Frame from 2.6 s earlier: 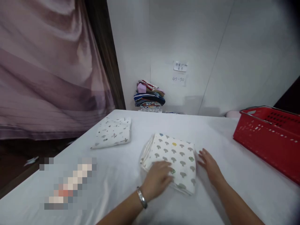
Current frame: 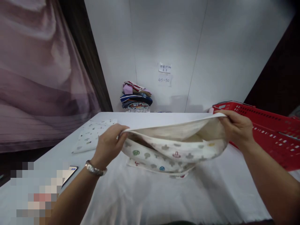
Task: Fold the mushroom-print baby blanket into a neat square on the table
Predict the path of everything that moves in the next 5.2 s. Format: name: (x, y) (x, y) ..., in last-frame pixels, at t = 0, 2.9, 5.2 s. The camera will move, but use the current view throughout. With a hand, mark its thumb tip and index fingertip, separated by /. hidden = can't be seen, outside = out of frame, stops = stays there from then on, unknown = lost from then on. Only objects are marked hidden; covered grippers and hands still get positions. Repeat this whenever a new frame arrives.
mushroom-print baby blanket: (172, 149) (174, 159) hidden
left hand: (126, 133)/(128, 131) (137, 158)/(140, 156) unknown
right hand: (217, 119)/(213, 116) (219, 113)/(214, 109) unknown

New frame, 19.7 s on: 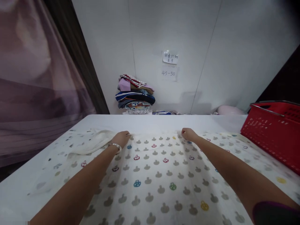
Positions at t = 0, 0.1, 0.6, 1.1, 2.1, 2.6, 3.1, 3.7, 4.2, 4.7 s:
mushroom-print baby blanket: (162, 172) (162, 172) (162, 170) (161, 169) (160, 165) stops
left hand: (130, 135)/(130, 137) (130, 133)/(129, 136) (131, 131)/(131, 132) (132, 134)/(134, 134) (144, 131)/(142, 133) (139, 134)/(140, 136) (141, 132)/(140, 135) (142, 135)/(141, 137) (141, 135)/(141, 135) (141, 129)/(141, 129)
right hand: (184, 135)/(181, 134) (183, 135)/(181, 134) (184, 125)/(184, 125) (180, 131)/(178, 129) (169, 130)/(169, 131) (169, 131)/(169, 131) (169, 130)/(169, 131) (170, 131)/(170, 132) (169, 131)/(169, 131) (171, 125)/(172, 126)

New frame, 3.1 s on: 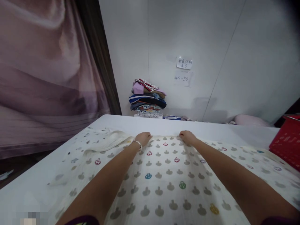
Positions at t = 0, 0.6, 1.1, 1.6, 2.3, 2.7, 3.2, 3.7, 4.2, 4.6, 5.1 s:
mushroom-print baby blanket: (170, 174) (170, 174) (170, 174) (171, 176) (183, 215) outside outside outside outside outside outside
left hand: (152, 136)/(150, 138) (153, 139)/(151, 140) (152, 138)/(151, 139) (152, 132)/(152, 132) (131, 169)/(132, 165) outside outside outside outside outside outside
right hand: (181, 136)/(180, 137) (182, 137)/(181, 138) (181, 137)/(180, 138) (184, 132)/(184, 132) (233, 175)/(228, 170) (214, 222)/(201, 200) outside outside outside unknown

